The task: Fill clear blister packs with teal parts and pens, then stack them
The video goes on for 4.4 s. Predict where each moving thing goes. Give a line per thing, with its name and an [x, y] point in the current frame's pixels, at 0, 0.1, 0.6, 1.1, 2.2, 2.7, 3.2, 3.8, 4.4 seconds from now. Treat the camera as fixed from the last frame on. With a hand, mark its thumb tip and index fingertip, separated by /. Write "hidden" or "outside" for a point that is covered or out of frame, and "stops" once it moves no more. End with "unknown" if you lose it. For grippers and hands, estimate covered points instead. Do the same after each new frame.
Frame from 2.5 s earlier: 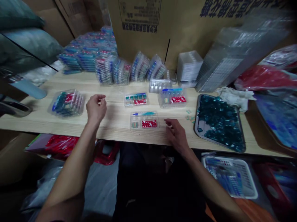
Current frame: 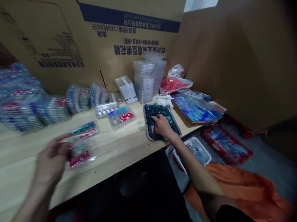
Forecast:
clear plastic blister tray: hidden [113, 146] [125, 149] stops
right hand: [156, 125]/[152, 118] [156, 125]/[153, 117] [157, 127]/[154, 119] [157, 128]/[155, 124] [155, 125]/[154, 123] [161, 123]/[158, 122] [157, 123]/[155, 124] [162, 124]/[158, 122] [156, 124]/[155, 126]

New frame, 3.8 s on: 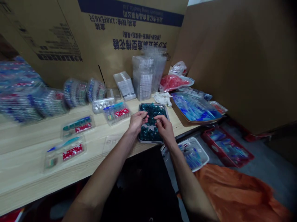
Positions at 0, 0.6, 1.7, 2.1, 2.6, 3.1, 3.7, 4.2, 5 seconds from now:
small teal square part: hidden [148, 122] [139, 123] [136, 125] [136, 127] [137, 129] [131, 134] [115, 139] [108, 136]
left hand: [148, 112]/[147, 114] [150, 124]/[147, 122] [138, 125]/[138, 124] [139, 127]/[141, 126] [138, 134]/[136, 134] [138, 125]/[137, 127] [132, 132]/[132, 136] [115, 135]/[114, 137] [104, 135]/[111, 137]
right hand: [156, 122]/[153, 119] [151, 122]/[149, 123] [142, 123]/[141, 125] [145, 125]/[143, 125] [155, 120]/[156, 120] [135, 127]/[134, 130] [130, 136]/[132, 138] [112, 140]/[114, 138] [106, 136]/[113, 138]

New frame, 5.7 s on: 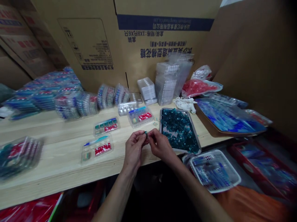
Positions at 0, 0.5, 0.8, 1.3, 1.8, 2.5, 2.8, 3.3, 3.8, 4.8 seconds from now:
small teal square part: [146, 134] [148, 138] [138, 141] [124, 141] [134, 146] hidden hidden hidden [126, 143] [126, 143]
left hand: [147, 134]/[143, 132] [147, 140]/[149, 137] [139, 139]/[141, 136] [125, 140]/[124, 138] [133, 145]/[135, 146] [131, 149]/[136, 145] [130, 145]/[132, 144] [140, 141]/[141, 143] [147, 132]/[148, 132] [174, 126]/[172, 129]
right hand: [149, 138]/[148, 137] [151, 138]/[150, 140] [150, 147]/[151, 150] [166, 142]/[160, 133] [151, 157]/[145, 157] [149, 149]/[143, 144] [159, 139]/[154, 135] [182, 133]/[176, 124] [178, 132]/[173, 129] [173, 131]/[168, 127]

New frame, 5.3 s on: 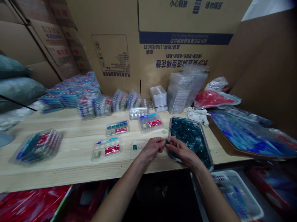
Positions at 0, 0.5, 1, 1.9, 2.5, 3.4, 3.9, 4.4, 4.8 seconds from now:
small teal square part: [167, 142] [157, 144] [152, 150] [145, 148] [141, 146] stops
small teal square part: hidden hidden hidden hidden [169, 141] [158, 146] [158, 155] [155, 152] [153, 149]
left hand: [168, 141]/[166, 145] [158, 143]/[157, 146] [154, 153]/[156, 149] [141, 147]/[144, 146] [167, 142]/[166, 142] [157, 147]/[156, 143] [155, 156]/[156, 152] [147, 147]/[149, 149] [152, 146]/[153, 141]
right hand: [165, 145]/[166, 144] [157, 148]/[159, 148] [154, 150]/[154, 152] [156, 159]/[152, 155] [169, 144]/[169, 142] [160, 146]/[159, 146] [159, 155]/[157, 154] [157, 163]/[152, 159] [175, 148]/[173, 144]

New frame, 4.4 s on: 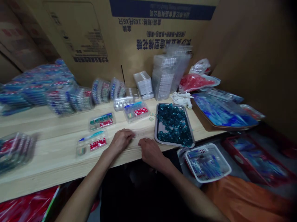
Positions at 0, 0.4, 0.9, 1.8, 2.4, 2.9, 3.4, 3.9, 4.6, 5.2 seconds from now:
small teal square part: [139, 140] [136, 138] [132, 136] stops
small teal square part: hidden hidden [161, 122] [150, 125] [147, 134] [148, 135] [136, 133] stops
left hand: [132, 137]/[135, 138] [137, 135]/[138, 130] [164, 122]/[162, 122] [153, 127]/[150, 122] [150, 133]/[149, 130] [148, 136]/[149, 132] [134, 134]/[137, 133] [139, 134]/[142, 130] [165, 125]/[165, 123] [160, 128]/[163, 124]
right hand: [144, 149]/[138, 147] [159, 133]/[158, 130] [163, 126]/[161, 121] [153, 128]/[153, 129] [151, 134]/[148, 134] [150, 133]/[149, 134] [146, 146]/[142, 146] [158, 138]/[153, 133] [169, 128]/[165, 125] [162, 129]/[160, 128]

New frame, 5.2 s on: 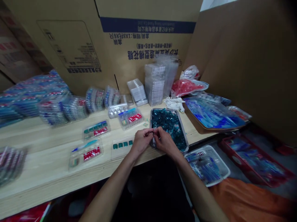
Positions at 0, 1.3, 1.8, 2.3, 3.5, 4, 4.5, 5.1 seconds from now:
blister pack with pen and red parts: [86, 154] [86, 154] [86, 154] [86, 154] [106, 161] [107, 155] [109, 153] [111, 152]
clear plastic blister tray: [126, 148] [126, 148] [126, 148] [124, 150] [97, 157] [98, 159] [100, 156] [104, 154]
small teal square part: [115, 146] [115, 146] [115, 146] [115, 147] [105, 162] [105, 167] [110, 164] [112, 161]
small teal square part: [121, 145] hidden hidden [120, 146] [108, 154] [106, 159] [110, 157] [112, 156]
small teal square part: [125, 144] hidden hidden [125, 145] [107, 149] [105, 154] [107, 153] [108, 151]
small teal square part: [130, 142] hidden hidden [131, 143] [108, 143] [107, 148] stops
small teal square part: [153, 133] [131, 142] [135, 142] [136, 142] [110, 137] [107, 142] stops
left hand: [153, 134]/[156, 130] [131, 139]/[134, 139] [133, 142]/[135, 135] [108, 163]/[114, 152] [94, 168]/[91, 170] [96, 165]/[98, 162] [98, 159]/[100, 157] [102, 157]/[101, 150]
right hand: [155, 135]/[154, 134] [158, 137]/[155, 137] [162, 136]/[158, 136] [144, 149]/[137, 142] [108, 152]/[118, 141] [108, 155]/[117, 137] [116, 152]/[117, 140] [117, 152]/[116, 144]

